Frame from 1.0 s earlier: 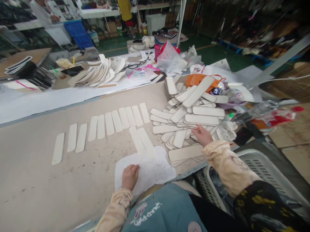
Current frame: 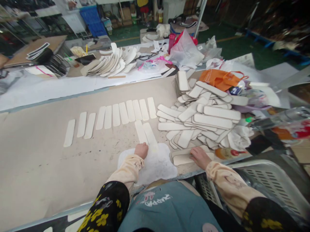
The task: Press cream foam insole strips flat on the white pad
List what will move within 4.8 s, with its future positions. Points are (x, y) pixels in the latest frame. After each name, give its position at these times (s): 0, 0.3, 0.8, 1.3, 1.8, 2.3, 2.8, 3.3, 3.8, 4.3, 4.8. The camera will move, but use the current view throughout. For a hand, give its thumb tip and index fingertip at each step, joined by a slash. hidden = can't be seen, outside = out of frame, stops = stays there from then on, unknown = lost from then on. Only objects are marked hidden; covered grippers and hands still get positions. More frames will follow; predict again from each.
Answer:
tan backing board: (191, 158) (169, 168) (147, 169) stops
cream foam insole strip: (141, 134) (141, 134) (130, 152) (140, 170) (149, 170) stops
left hand: (146, 149)/(146, 150) (143, 146)/(143, 146) (120, 158)/(118, 161) (119, 173)/(120, 176) (130, 174)/(130, 178) (130, 174)/(131, 176) (131, 174)/(131, 176) (131, 172)/(131, 174) (131, 170)/(131, 173) (132, 169)/(131, 173) (131, 169)/(129, 171)
right hand: (191, 157)/(191, 156) (172, 163)/(170, 164) (148, 155)/(146, 149) (160, 160)/(160, 161) (167, 166)/(167, 169) stops

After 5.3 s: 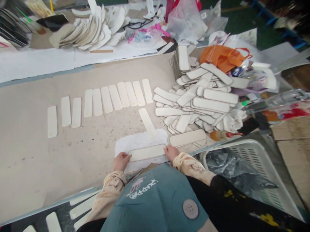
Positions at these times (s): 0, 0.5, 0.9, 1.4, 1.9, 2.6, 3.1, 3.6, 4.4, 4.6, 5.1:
tan backing board: (147, 153) (147, 153) (147, 153) (147, 153) (147, 153) (147, 153) (135, 156) (115, 161) (124, 150) (125, 150) (129, 150)
cream foam insole strip: (147, 153) (147, 153) (145, 154) (146, 152) (147, 153) (148, 154) (138, 152) (124, 151) (129, 146) (129, 146) (133, 146)
left hand: (130, 155)/(127, 157) (130, 155)/(128, 158) (129, 155)/(128, 158) (130, 155)/(128, 158) (128, 157)/(127, 154) (140, 167)/(137, 154) unknown
right hand: (165, 148)/(167, 151) (165, 149)/(167, 151) (149, 162)/(145, 157) (152, 165)/(145, 154) (160, 160)/(155, 149) (160, 160)/(155, 151) unknown

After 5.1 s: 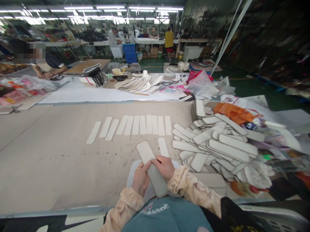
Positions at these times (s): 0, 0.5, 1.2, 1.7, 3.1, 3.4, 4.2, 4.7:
tan backing board: (153, 169) (144, 162) (242, 123) (240, 128) stops
cream foam insole strip: (153, 168) (143, 162) (241, 123) (240, 127) stops
tan backing board: (208, 180) (208, 180) (208, 180) (206, 179) (165, 158) stops
cream foam insole strip: (164, 149) (164, 149) (164, 149) (164, 149) (146, 171) (157, 168) stops
left hand: (151, 161)/(151, 160) (147, 160)/(147, 157) (160, 170)/(159, 170) (167, 170)/(168, 171) (135, 169)/(134, 171) (141, 168)/(141, 171) stops
right hand: (153, 160)/(159, 166) (161, 174)/(162, 177) (214, 164)/(212, 157) (207, 184)/(202, 173) (167, 162)/(166, 164) (175, 167)/(175, 170) stops

